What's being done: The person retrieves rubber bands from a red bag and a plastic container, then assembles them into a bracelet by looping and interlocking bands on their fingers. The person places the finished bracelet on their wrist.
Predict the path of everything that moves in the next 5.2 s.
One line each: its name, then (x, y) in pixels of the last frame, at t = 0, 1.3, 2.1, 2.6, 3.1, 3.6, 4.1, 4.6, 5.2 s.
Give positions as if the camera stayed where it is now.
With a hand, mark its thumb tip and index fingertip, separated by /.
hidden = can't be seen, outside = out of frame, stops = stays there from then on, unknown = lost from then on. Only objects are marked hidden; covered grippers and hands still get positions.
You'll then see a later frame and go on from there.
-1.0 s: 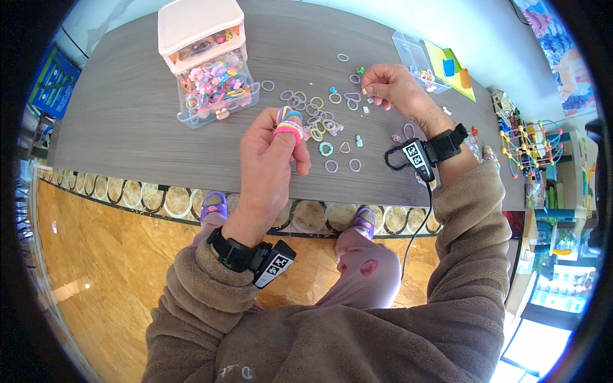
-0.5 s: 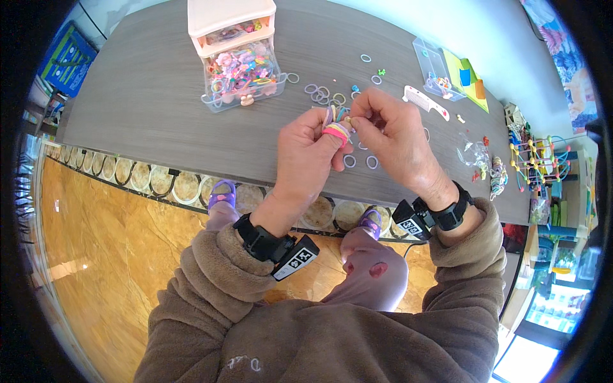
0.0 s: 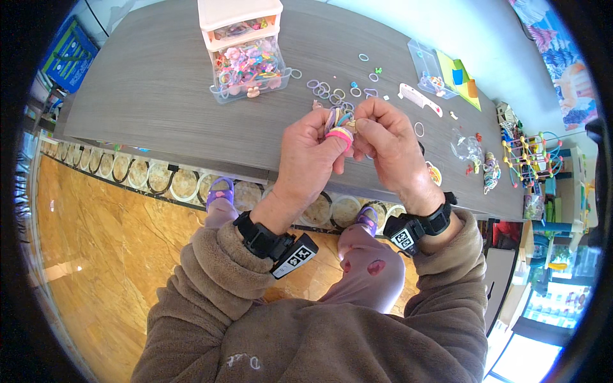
bunch of colorful elastic bands: (340, 129) (336, 152) (344, 163) (346, 165) (340, 151) (327, 149) (311, 137) (329, 155) (308, 134)
pale elastic band: (352, 124) (354, 156) (358, 158) (362, 158) (355, 152) hidden hidden hidden hidden
purple elastic band: (371, 92) (371, 92) (371, 92) (371, 92) (371, 92) (371, 92) (369, 90) (340, 145) hidden
left hand: (348, 130)/(351, 126) (341, 151)/(349, 146) (346, 161)/(354, 165) (348, 163)/(354, 171) (344, 153)/(350, 148) (330, 145)/(321, 147) (317, 133)/(322, 125) (336, 152)/(340, 134) (314, 131)/(304, 126)
right hand: (357, 122)/(355, 129) (364, 153)/(365, 149) (366, 159)/(342, 149) (363, 163)/(361, 158) (352, 160)/(357, 155) (369, 116)/(370, 114) (372, 94)/(373, 92) (345, 146)/(346, 145) (363, 85)/(364, 81)

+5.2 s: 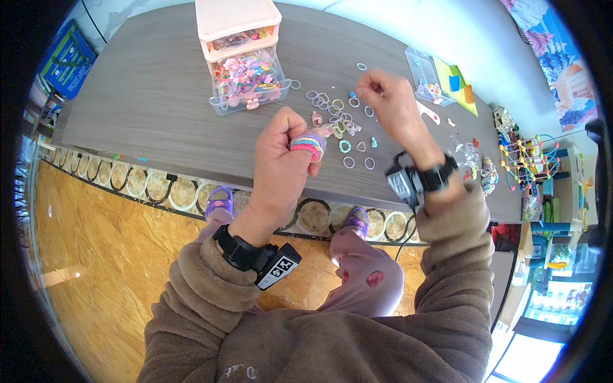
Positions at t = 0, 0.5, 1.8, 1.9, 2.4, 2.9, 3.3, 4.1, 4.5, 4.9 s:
bunch of colorful elastic bands: (308, 146) (311, 144) (340, 198) (336, 191) (315, 176) (288, 158) (291, 153) (312, 153) (303, 150) (280, 139)
small blue elastic band: (352, 95) (356, 85) (365, 194) (358, 197) hidden hidden hidden hidden hidden hidden
hair tie with orange charm: hidden hidden hidden hidden hidden hidden hidden (351, 104) (301, 66) hidden
left hand: (315, 144)/(304, 139) (325, 137)/(322, 126) (341, 197)/(343, 194) (337, 189)/(339, 184) (338, 194)/(345, 188) (300, 142)/(286, 144) (304, 135)/(289, 145) (322, 145)/(321, 134) (309, 145)/(312, 130) (285, 136)/(289, 121)
right hand: (362, 95)/(363, 92) (358, 86)/(359, 88) (371, 180)/(370, 182) (364, 191)/(364, 193) (336, 213)/(338, 213) (336, 182)/(337, 182) (332, 130)/(333, 120) (361, 104)/(359, 107) (311, 66)/(312, 69) (348, 83)/(346, 80)

